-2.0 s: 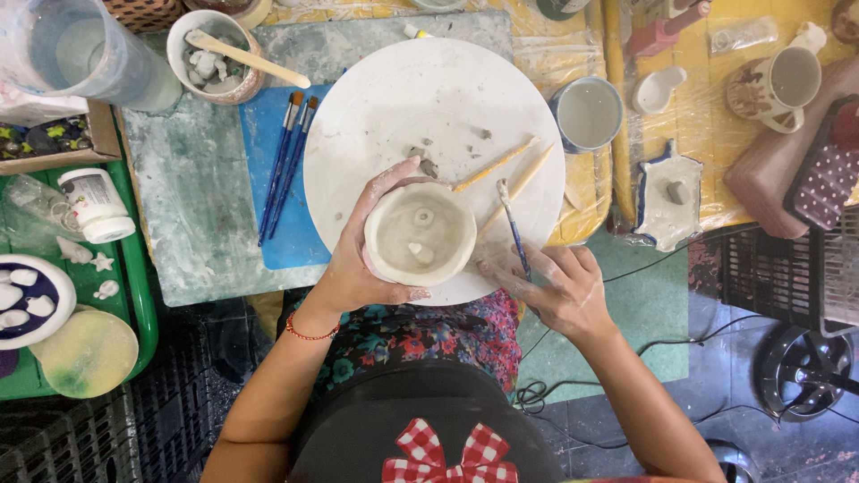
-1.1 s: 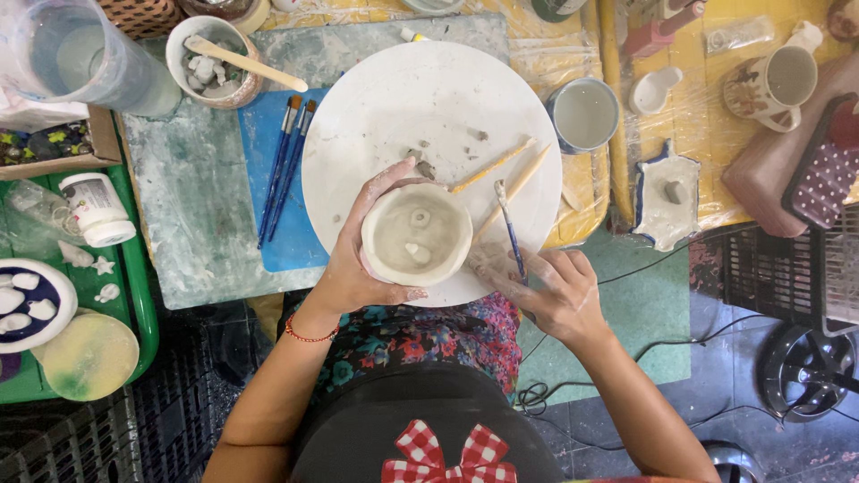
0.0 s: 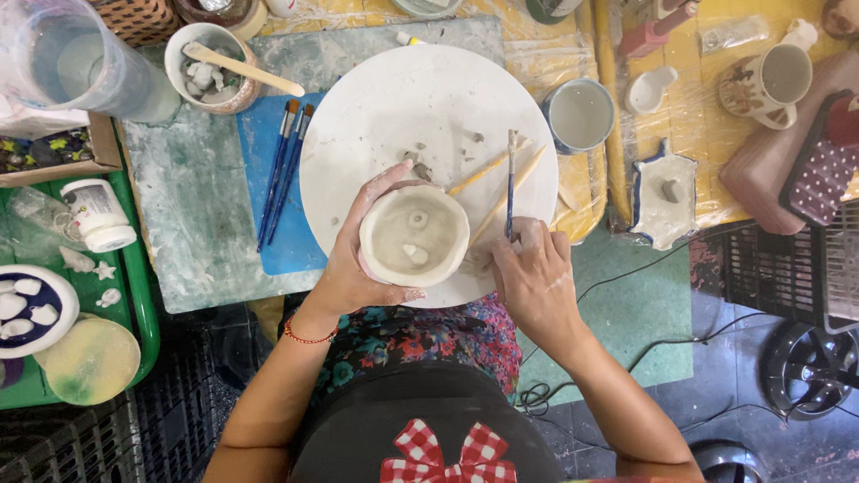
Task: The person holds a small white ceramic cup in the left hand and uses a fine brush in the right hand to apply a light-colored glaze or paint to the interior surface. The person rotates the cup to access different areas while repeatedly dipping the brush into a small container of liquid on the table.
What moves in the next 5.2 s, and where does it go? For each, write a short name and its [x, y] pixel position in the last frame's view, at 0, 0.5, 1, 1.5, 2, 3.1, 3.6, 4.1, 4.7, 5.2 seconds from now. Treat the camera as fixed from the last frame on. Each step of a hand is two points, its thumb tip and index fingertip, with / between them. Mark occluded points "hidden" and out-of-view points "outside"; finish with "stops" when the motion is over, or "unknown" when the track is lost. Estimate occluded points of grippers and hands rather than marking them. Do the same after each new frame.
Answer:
fine blue paintbrush: [510, 215] [518, 208] [555, 262] [567, 307] [558, 322] [553, 328] [547, 330] [578, 311] [557, 307] [559, 321]
right hand: [496, 262]/[493, 246] [501, 255]/[498, 241] [535, 294]/[524, 274] [584, 308]/[570, 301] [565, 315]/[553, 310] [543, 318]/[545, 312] [544, 323]/[549, 321] [597, 311]/[572, 307] [578, 311]/[556, 303] [568, 322]/[561, 307]

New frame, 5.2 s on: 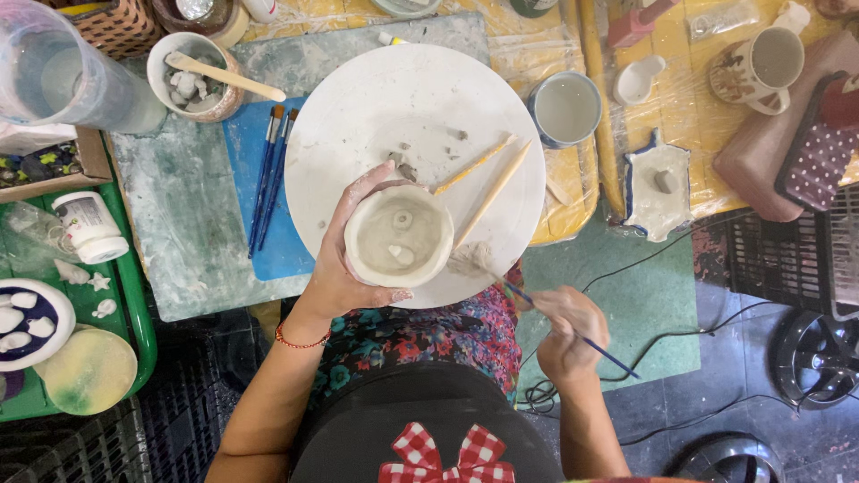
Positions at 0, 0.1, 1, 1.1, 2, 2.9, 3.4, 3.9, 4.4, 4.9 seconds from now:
fine blue paintbrush: [554, 317] [562, 323] [558, 290] [569, 297] [566, 268] [570, 298] [577, 303] [576, 302] [559, 319] [547, 310]
right hand: [562, 317]/[556, 302] [555, 316]/[553, 304] [578, 288]/[551, 289] [584, 289]/[563, 291] [588, 261]/[571, 271] [585, 304]/[573, 287] [586, 300]/[568, 284] [588, 301]/[571, 283] [554, 322]/[547, 301] [549, 309]/[540, 293]

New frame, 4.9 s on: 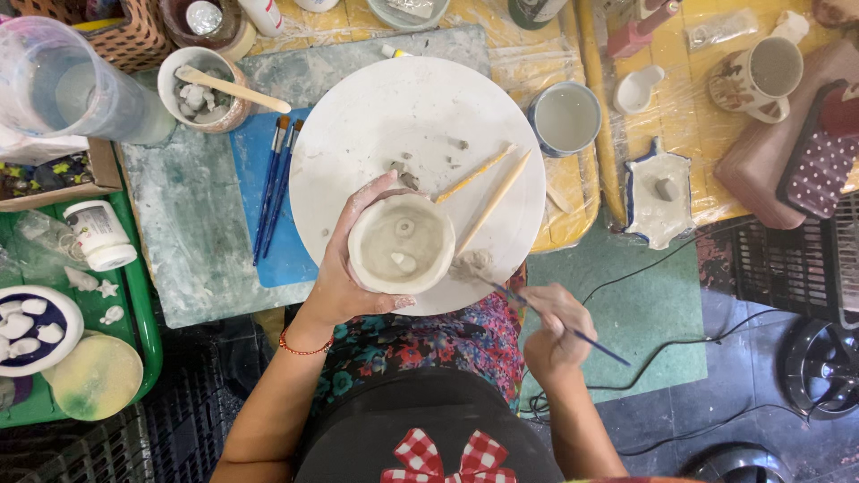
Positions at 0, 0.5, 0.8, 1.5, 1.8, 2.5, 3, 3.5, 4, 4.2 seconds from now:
fine blue paintbrush: [546, 315] [553, 305] [543, 299] [544, 309] [539, 301] [535, 314] [569, 305] [566, 275] [557, 274] [553, 281]
right hand: [548, 313]/[539, 298] [550, 298]/[547, 288] [545, 298]/[540, 287] [544, 291]/[537, 286] [537, 289]/[531, 286] [521, 301]/[522, 297] [564, 300]/[557, 286] [586, 269]/[566, 268] [579, 271]/[563, 271] [575, 280]/[561, 275]

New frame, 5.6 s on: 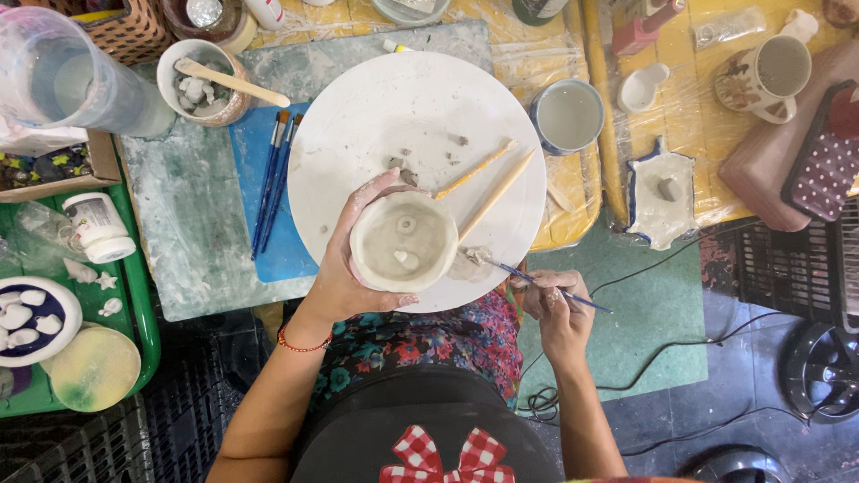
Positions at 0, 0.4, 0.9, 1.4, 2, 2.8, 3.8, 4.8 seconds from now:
fine blue paintbrush: [540, 283] [537, 283] [535, 286] [530, 280] [533, 279] [534, 270] [533, 289] [516, 306]
right hand: [551, 287]/[543, 283] [549, 290]/[542, 285] [603, 288]/[545, 264] [545, 288]/[536, 273] [539, 290]/[536, 276] [543, 280]/[543, 271] [536, 300]/[531, 283] [510, 309]/[508, 295]

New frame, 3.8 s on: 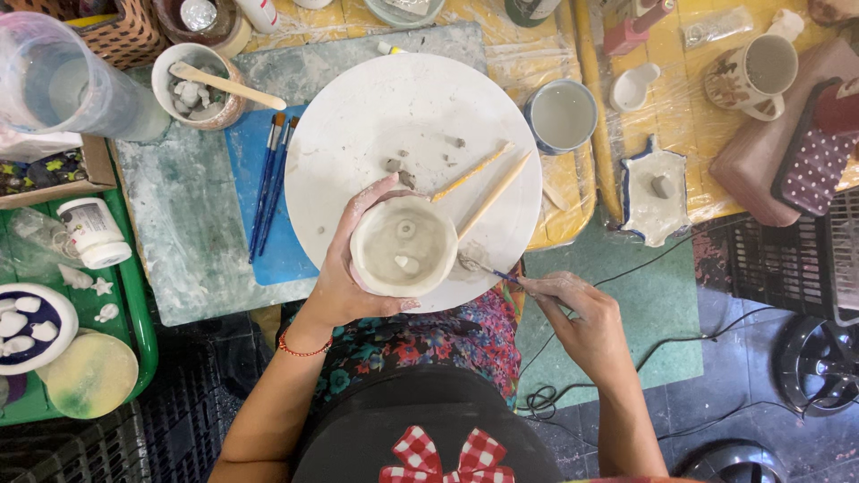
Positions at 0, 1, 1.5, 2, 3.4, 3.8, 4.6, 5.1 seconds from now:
fine blue paintbrush: [532, 287] [514, 305] [515, 295] [553, 273] [527, 282] [524, 283] [537, 297] [544, 299]
pale wooden modeling tool: [494, 197] [494, 197] [508, 228] [511, 249] [464, 147] stops
right hand: [535, 298]/[529, 281] [509, 308]/[506, 294] [503, 302]/[500, 288] [528, 279]/[539, 258] [528, 289]/[524, 275] [526, 290]/[522, 281] [542, 311]/[537, 295] [564, 316]/[568, 296]

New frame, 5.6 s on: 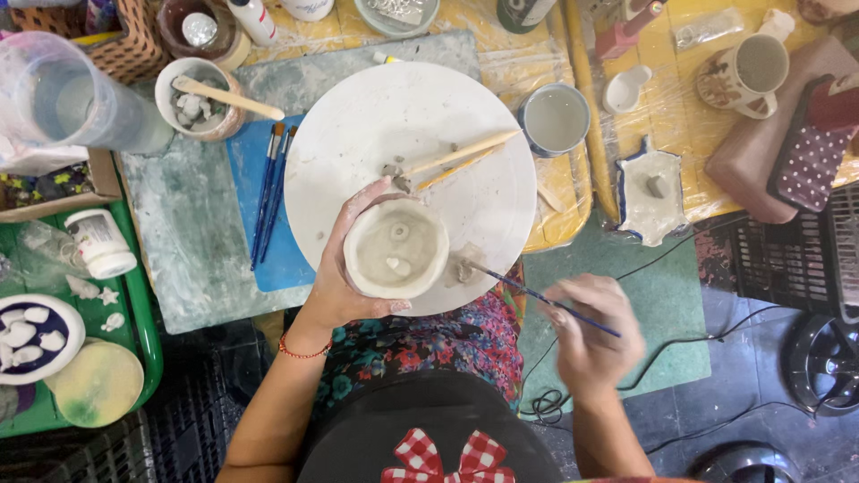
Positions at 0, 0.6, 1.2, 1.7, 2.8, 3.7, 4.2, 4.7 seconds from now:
fine blue paintbrush: [540, 297] [561, 304] [544, 307] [549, 311] [553, 313] [552, 296] [559, 271] [561, 271]
right hand: [551, 301]/[563, 286] [548, 285]/[532, 282] [531, 290]/[517, 285] [535, 297]/[520, 293] [558, 306]/[538, 299] [549, 285]/[533, 280] [557, 265]/[536, 271] [565, 265]/[545, 269]

